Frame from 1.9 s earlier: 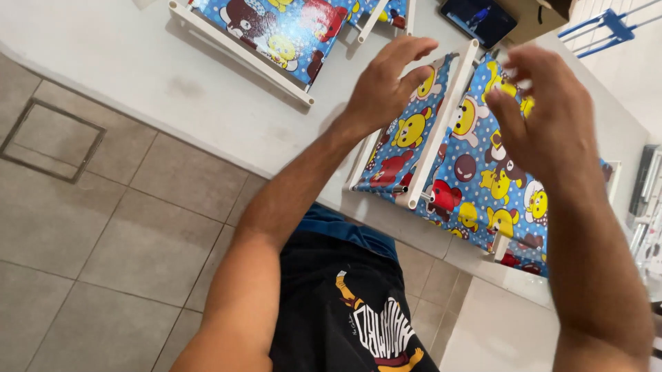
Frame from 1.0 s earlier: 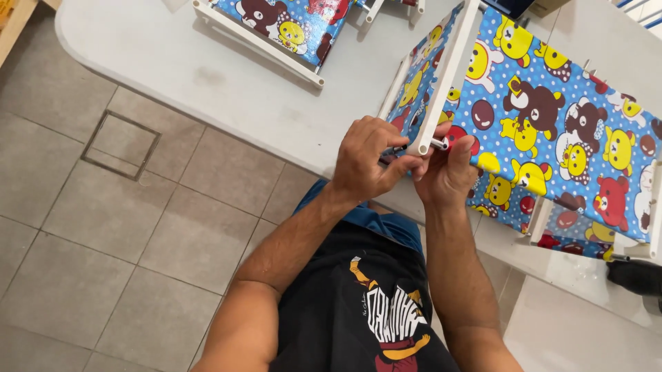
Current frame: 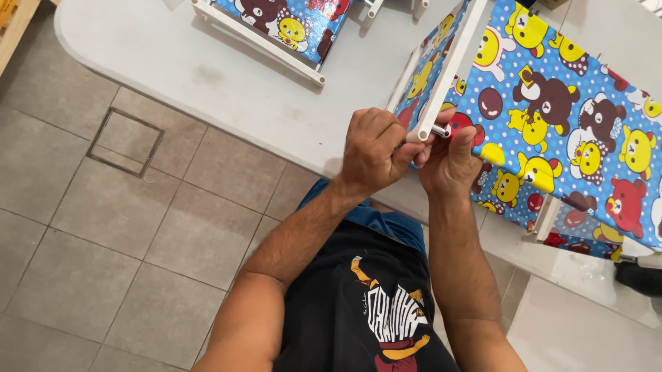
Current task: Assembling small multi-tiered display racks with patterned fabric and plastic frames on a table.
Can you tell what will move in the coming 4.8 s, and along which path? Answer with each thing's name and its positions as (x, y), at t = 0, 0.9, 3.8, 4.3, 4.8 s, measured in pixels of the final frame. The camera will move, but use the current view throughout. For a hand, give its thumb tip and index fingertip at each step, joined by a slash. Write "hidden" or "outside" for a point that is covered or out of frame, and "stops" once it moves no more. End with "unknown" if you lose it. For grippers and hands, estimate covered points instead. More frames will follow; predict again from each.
bear-print fabric rack with white plastic frame: (543, 124) (565, 135) (606, 171) outside outside
left hand: (422, 151)/(404, 144) (441, 135)/(424, 161) (441, 187)/(422, 203) outside outside
right hand: (473, 133)/(437, 114) (456, 134)/(430, 124) unknown

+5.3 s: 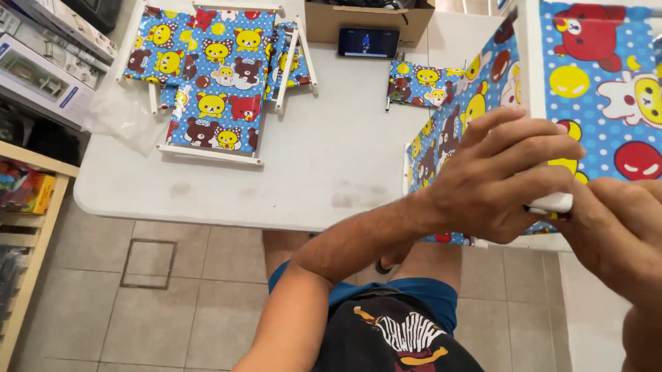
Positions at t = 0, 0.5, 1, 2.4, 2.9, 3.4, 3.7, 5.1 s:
bear-print fabric rack with white plastic frame: (548, 114) (555, 120) (579, 121) (594, 117) (601, 123) (591, 120) (582, 115) (589, 107)
left hand: (553, 185)/(569, 181) (561, 215)/(546, 179) (580, 216)/(551, 176) (551, 198)/(545, 154) (543, 194)/(532, 144) (552, 191)/(543, 145) (557, 187)/(550, 150) (487, 106)/(502, 107)
right hand: (550, 208)/(570, 176) (574, 211)/(593, 194) (573, 205)/(593, 192) (562, 178)/(583, 183) (547, 176)/(579, 176) (546, 172)/(578, 171) (560, 173)/(574, 172) outside

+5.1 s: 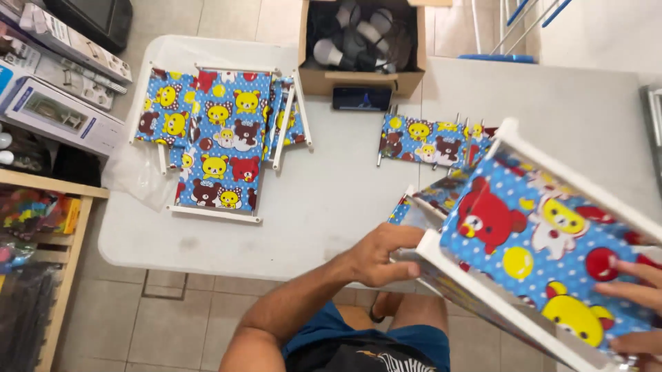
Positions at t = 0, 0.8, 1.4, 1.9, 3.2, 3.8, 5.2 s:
bear-print fabric rack with white plastic frame: (528, 243) (397, 252) (376, 252) (461, 218) (440, 232) (443, 229) (466, 283)
left hand: (420, 268)/(443, 250) (462, 345)/(484, 334) (466, 347)/(484, 332) (568, 239)/(564, 250) (501, 231)/(513, 235) (494, 219)/(512, 228) outside
right hand: (622, 360)/(605, 347) (461, 354)/(490, 321) (454, 362)/(482, 343) (601, 290)/(611, 259) (524, 248)/(535, 236) (524, 234)/(532, 231) outside

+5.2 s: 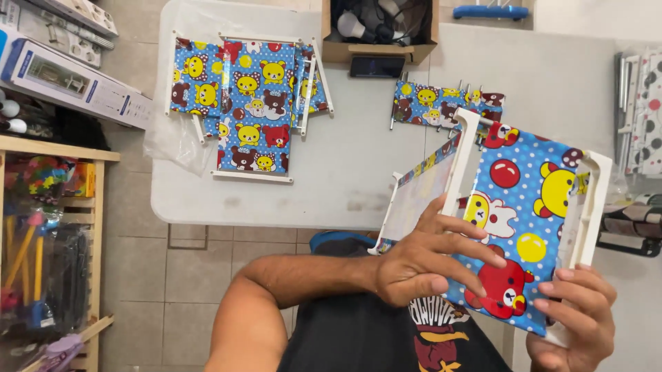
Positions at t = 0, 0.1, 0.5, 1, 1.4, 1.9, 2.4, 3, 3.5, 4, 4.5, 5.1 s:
bear-print fabric rack with white plastic frame: (496, 217) (500, 223) (510, 217) (503, 248) (519, 259) (562, 259) (529, 176) (489, 189) (541, 226) (482, 218) (426, 191) (400, 198)
left hand: (446, 283)/(482, 292) (449, 285)/(486, 297) (461, 322)/(496, 311) (483, 162)/(501, 152) (531, 157)/(533, 189) (515, 214)/(499, 232) (455, 246)/(467, 224) (435, 257)/(433, 185) (474, 264)/(470, 189) (414, 216)/(411, 191) (338, 184)/(345, 182) (308, 161)/(310, 156)
right hand: (546, 356)/(544, 303) (551, 359)/(542, 306) (626, 256)/(630, 202) (575, 271)/(608, 233) (653, 266)/(607, 235) unknown

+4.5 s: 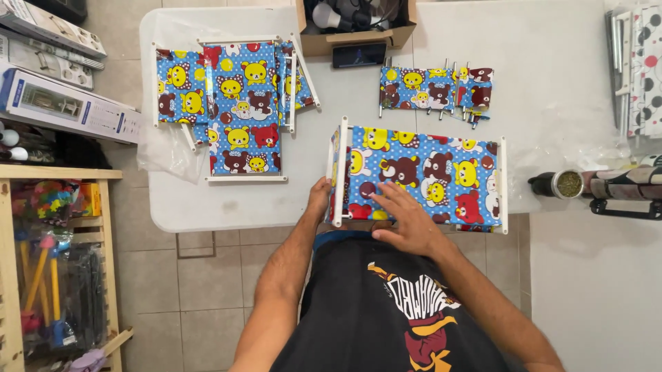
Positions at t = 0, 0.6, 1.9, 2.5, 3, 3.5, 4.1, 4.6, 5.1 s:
bear-print fabric rack with white plastic frame: (419, 178) (394, 187) (394, 188) (393, 185) (395, 186) (395, 186) (399, 175) stops
bear-print fabric panel with metal rods: (422, 89) (422, 89) (452, 53) (459, 55) (468, 43) (524, 19) (484, 99) (409, 166) (467, 193)
left hand: (332, 179)/(338, 176) (298, 160)/(300, 154) (333, 177)/(319, 169) (334, 177)/(319, 170) (335, 176)/(319, 169) (334, 177)/(320, 169) (398, 166)/(395, 166) (353, 187)/(343, 174) (386, 220)/(356, 184)
right hand: (374, 236)/(376, 195) (472, 203)/(482, 192) (435, 93)/(454, 87) (442, 96)/(458, 87) (454, 79)/(461, 80) (467, 84)/(470, 78) (482, 147)/(485, 129) (430, 173)/(439, 164) (473, 180)/(471, 133)

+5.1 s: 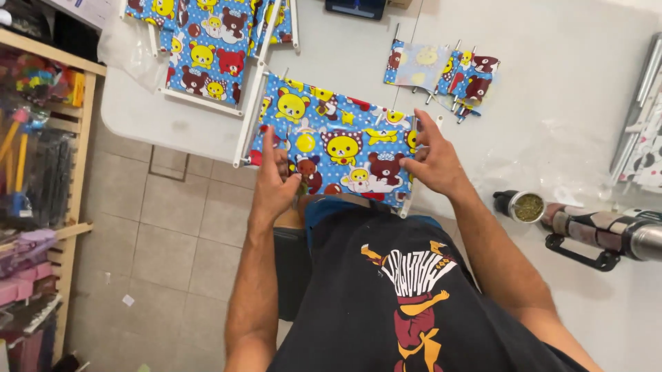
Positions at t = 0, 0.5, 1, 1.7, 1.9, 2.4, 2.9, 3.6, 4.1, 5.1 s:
bear-print fabric rack with white plastic frame: (331, 134) (331, 134) (331, 134) (331, 134) (331, 134) (331, 134) (331, 134) (335, 140) (334, 132) (343, 109)
bear-print fabric panel with metal rods: (352, 160) (426, 219) (440, 135) (431, 131) (430, 132) (429, 131) (426, 136) (446, 142) (451, 171) (456, 136)
left hand: (295, 176)/(270, 128) (373, 239)/(356, 201) (397, 197)/(379, 167) (401, 192)/(378, 166) (402, 195)/(377, 167) (402, 195)/(383, 170) (403, 202)/(390, 185) (420, 210)/(421, 203) (397, 205)/(408, 193) (416, 188)/(426, 169)
right hand: (405, 163)/(419, 110) (474, 201)/(456, 158) (476, 96)/(488, 77) (459, 87)/(474, 74) (462, 88)/(477, 75) (456, 88)/(471, 77) (449, 101)/(465, 96) (420, 230)/(422, 203) (446, 209)/(456, 207) (449, 184)/(461, 185)

